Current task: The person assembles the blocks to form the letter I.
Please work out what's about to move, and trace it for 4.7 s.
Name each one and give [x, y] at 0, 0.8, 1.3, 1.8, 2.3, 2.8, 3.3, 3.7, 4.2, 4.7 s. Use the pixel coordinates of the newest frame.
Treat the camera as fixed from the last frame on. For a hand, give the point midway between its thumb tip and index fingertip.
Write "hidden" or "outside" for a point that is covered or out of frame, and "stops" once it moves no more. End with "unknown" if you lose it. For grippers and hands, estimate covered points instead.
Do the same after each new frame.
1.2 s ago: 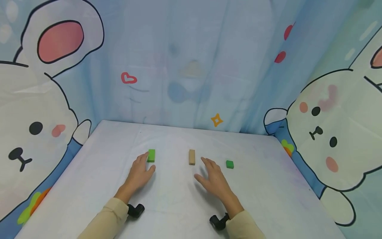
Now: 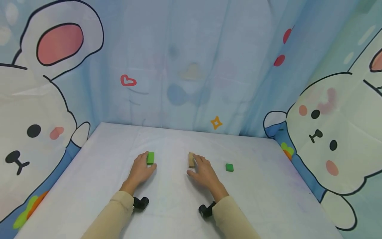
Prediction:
light green rectangular block: [150, 158] [150, 158] [151, 158] [151, 158] [151, 158] [152, 158] [155, 161] [159, 163] [167, 168] [171, 170]
left hand: [163, 156] [164, 155] [163, 155] [162, 155] [163, 156] [164, 156] [167, 159] [172, 161] [179, 165] [184, 169]

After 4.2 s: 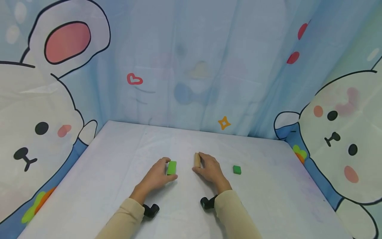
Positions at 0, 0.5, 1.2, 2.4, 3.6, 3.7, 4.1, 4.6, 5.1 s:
light green rectangular block: [172, 168] [176, 171] [183, 180] [190, 192] stops
left hand: [185, 166] [190, 170] [196, 178] [202, 191] stops

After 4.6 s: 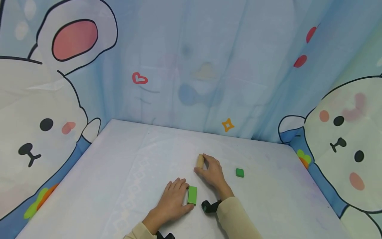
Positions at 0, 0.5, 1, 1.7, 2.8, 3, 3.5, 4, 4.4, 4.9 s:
long natural wood block: [200, 161] [200, 162] [199, 165] [200, 166] [197, 170] [196, 171] [196, 174] [195, 175] stops
right hand: [210, 160] [209, 160] [208, 162] [209, 163] [205, 167] [205, 168] [204, 170] [204, 172] stops

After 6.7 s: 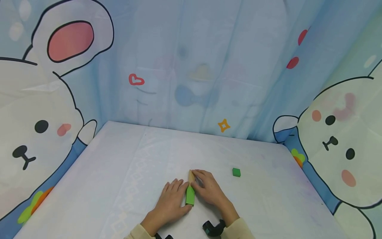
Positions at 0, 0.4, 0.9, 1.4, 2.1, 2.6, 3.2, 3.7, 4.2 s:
right hand: [203, 175] [204, 174] [204, 174] [210, 173] [219, 171] [228, 168] [240, 166] [245, 167] [247, 169]

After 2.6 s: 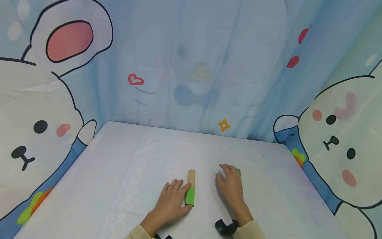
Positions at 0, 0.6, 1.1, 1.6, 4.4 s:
small dark green square block: [239, 171] [239, 171] [239, 171] [237, 172] [225, 166]
right hand: [228, 168] [240, 165] [245, 167] [247, 169] [237, 165]

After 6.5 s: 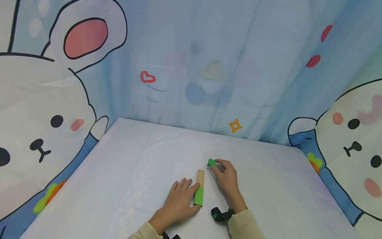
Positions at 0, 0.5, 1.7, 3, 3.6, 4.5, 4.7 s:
small dark green square block: [211, 163] [208, 163] [204, 163] stops
right hand: [223, 162] [221, 162] [215, 162] [215, 162] [215, 162] [218, 164] [219, 164]

